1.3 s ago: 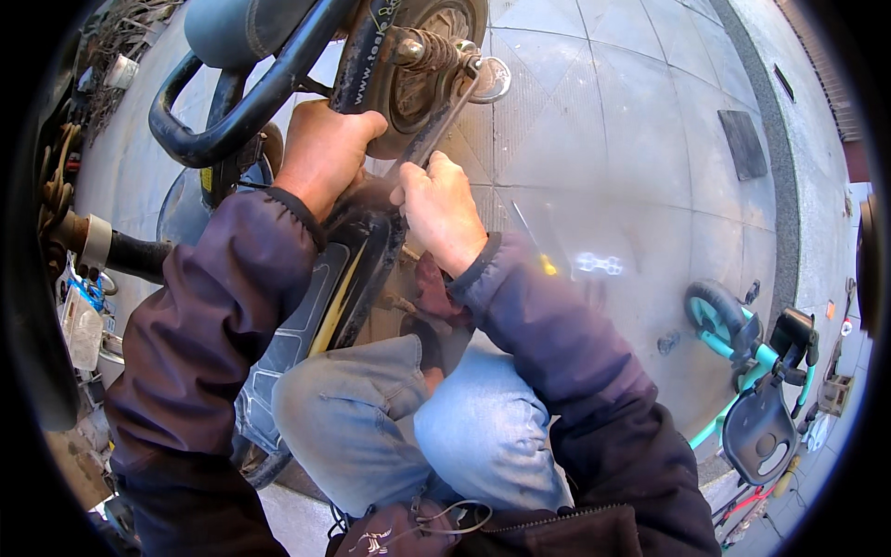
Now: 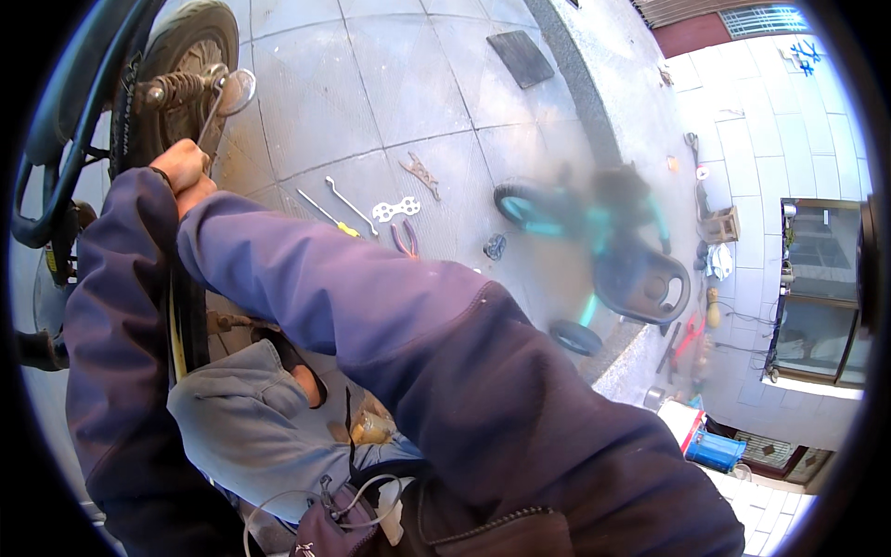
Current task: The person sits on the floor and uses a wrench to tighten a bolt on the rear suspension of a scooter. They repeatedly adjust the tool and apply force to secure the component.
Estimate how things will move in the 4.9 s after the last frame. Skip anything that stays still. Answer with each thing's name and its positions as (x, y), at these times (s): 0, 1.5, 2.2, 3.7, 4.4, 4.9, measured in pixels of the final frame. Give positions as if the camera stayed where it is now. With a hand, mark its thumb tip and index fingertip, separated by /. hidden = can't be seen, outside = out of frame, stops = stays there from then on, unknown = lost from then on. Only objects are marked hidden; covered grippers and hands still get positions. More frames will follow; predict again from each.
L-shaped metal socket wrench: (203, 136) (209, 127) (248, 134) (211, 107) (189, 94) (187, 113)
left hand: (208, 151)/(205, 166) (208, 138)/(204, 142) (249, 159)/(235, 155) (200, 135)/(217, 136) (174, 138)/(197, 135) (174, 117)/(151, 103)
right hand: (162, 196)/(168, 191) (170, 173)/(178, 171) (246, 153)/(239, 164) (199, 100)/(202, 110) (165, 95)/(172, 97) (176, 108)/(175, 121)

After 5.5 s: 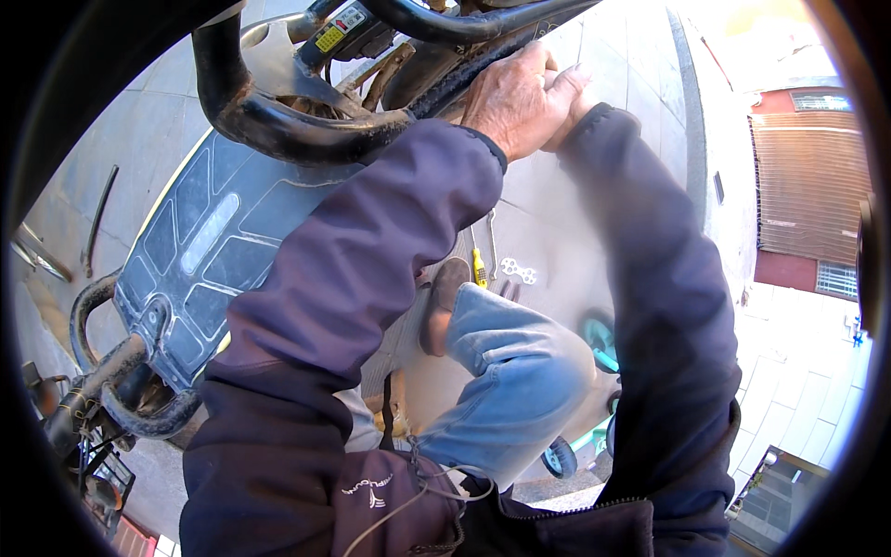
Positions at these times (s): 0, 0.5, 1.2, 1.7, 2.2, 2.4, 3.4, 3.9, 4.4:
L-shaped metal socket wrench: hidden hidden (546, 93) (539, 155) (502, 157) (494, 147) (456, 129) stops
left hand: (570, 76)/(546, 65) (555, 79)/(553, 80) (524, 91)/(506, 70) (496, 123)/(477, 124) (509, 150)/(503, 160) (499, 160)/(497, 157) (460, 155)/(440, 141) (462, 163)/(437, 159) (465, 171)/(443, 157)
right hand: (497, 82)/(473, 77) (484, 117)/(470, 91) (543, 87)/(540, 91) (540, 171)/(521, 188) (486, 205)/(477, 185) (464, 201)/(464, 177) (395, 197)/(394, 193) (402, 217)/(399, 216) (421, 149)/(418, 153)

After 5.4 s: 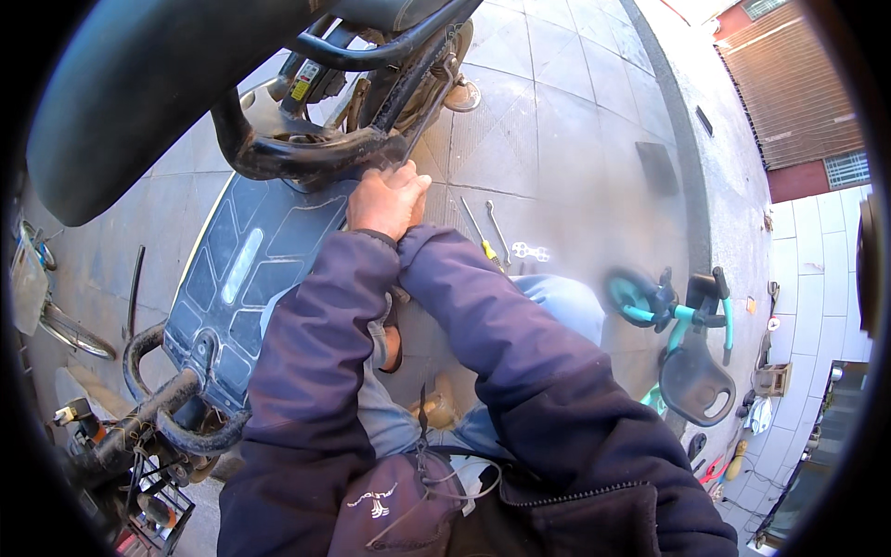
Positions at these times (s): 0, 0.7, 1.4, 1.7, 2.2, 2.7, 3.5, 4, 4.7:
L-shaped metal socket wrench: (409, 150) (412, 135) (465, 150) (458, 137) (465, 119) (431, 95) (413, 111) (420, 125) (422, 113)
left hand: (427, 177)/(387, 177) (424, 169)/(384, 176) (422, 148)/(431, 173) (417, 123)/(443, 148) (420, 104)/(472, 124) (368, 106)/(425, 104) (341, 101)/(403, 109) (399, 127)/(410, 124) (436, 144)/(436, 143)
right hand: (405, 209)/(409, 210) (396, 188)/(402, 191) (430, 166)/(424, 178) (431, 152)/(426, 167) (439, 130)/(445, 149) (390, 95)/(385, 124) (369, 139)/(360, 157) (384, 143)/(372, 154) (385, 165)/(386, 164)

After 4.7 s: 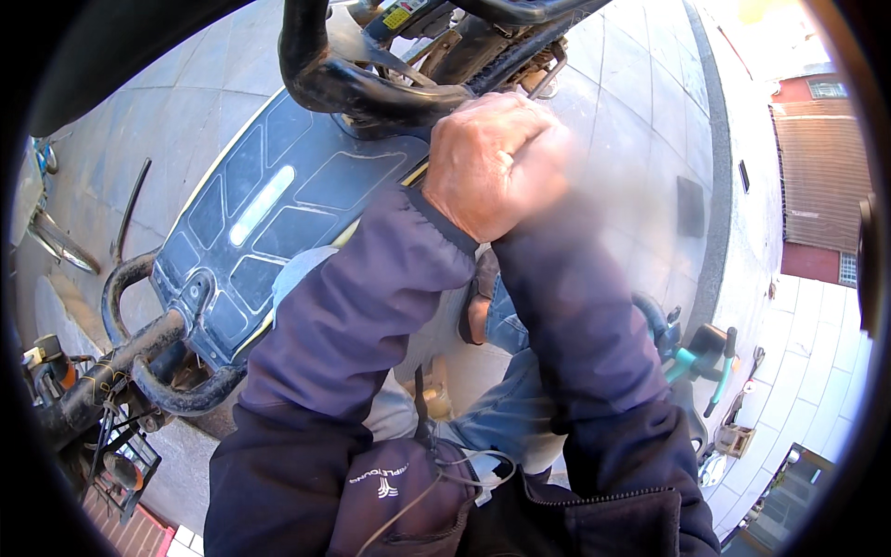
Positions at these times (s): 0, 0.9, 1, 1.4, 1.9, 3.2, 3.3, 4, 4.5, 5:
L-shaped metal socket wrench: (530, 95) (556, 124) (566, 131) (565, 127) (574, 130) (510, 108) (510, 108) (518, 110) (521, 131) (522, 129)
left hand: (559, 139)/(551, 136) (505, 79)/(509, 90) (508, 62)/(509, 73) (514, 83)/(508, 82) (524, 99)/(518, 103) (522, 91)/(514, 100) (522, 92)/(514, 100) (528, 115)/(517, 113) (521, 116)/(510, 114) (528, 120)/(516, 123)
right hand: (461, 135)/(459, 133) (512, 116)/(503, 121) (521, 127)/(514, 132) (526, 139)/(514, 144) (539, 137)/(535, 151) (443, 155)/(467, 157) (443, 153)/(466, 156) (435, 150)/(446, 141) (477, 161)/(484, 160) (483, 159)/(491, 161)

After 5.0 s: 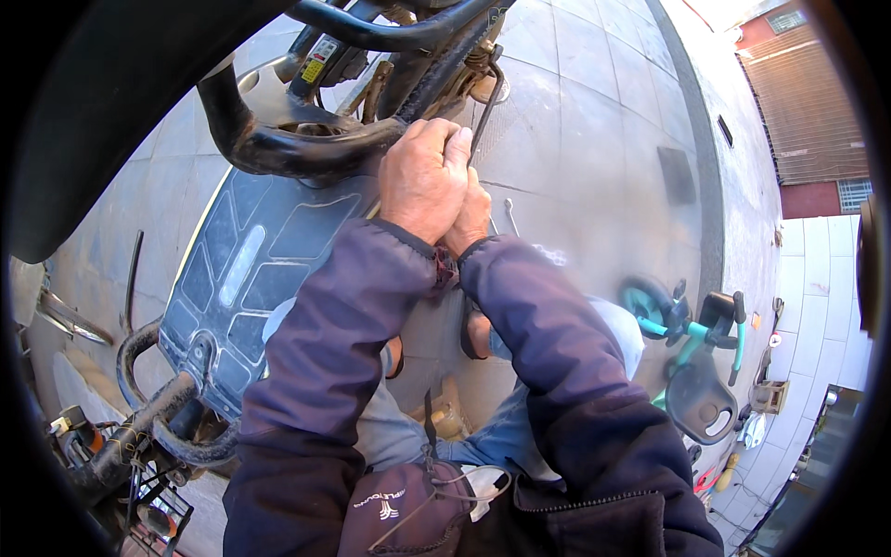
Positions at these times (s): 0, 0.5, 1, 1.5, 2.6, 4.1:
L-shaped metal socket wrench: (476, 139) (473, 127) (473, 124) (464, 127) (454, 131) (446, 151)
left hand: (466, 133)/(458, 139) (468, 135)/(458, 140) (469, 138)/(459, 139) (471, 144)/(463, 142) (482, 155)/(472, 151) (515, 222)/(504, 216)
right hand: (444, 178)/(454, 178) (421, 182)/(444, 171) (420, 175)/(445, 154) (416, 175)/(435, 154) (417, 184)/(423, 171) (419, 189)/(417, 185)

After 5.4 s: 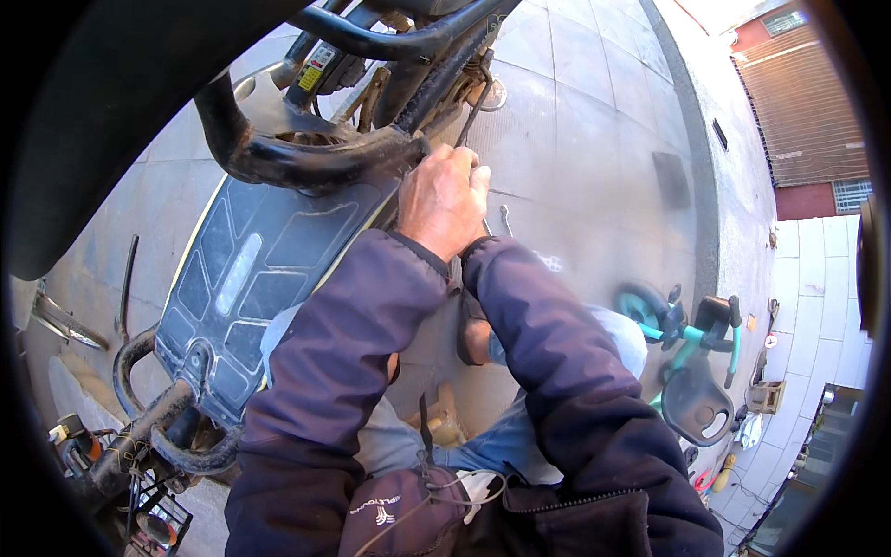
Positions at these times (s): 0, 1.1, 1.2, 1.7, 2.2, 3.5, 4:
L-shaped metal socket wrench: (459, 142) (517, 142) (517, 138) (494, 141) (473, 140) (433, 143) (419, 129)
left hand: (482, 172)/(471, 166) (477, 154)/(466, 149) (480, 156)/(469, 153) (474, 117)/(508, 134) (468, 119)/(506, 130) (409, 136)/(428, 159) (430, 153)/(416, 167)
right hand: (425, 191)/(430, 180) (528, 177)/(503, 180) (529, 177)/(505, 179) (485, 189)/(466, 175) (469, 166)/(446, 166) (415, 181)/(413, 212) (494, 156)/(489, 181)

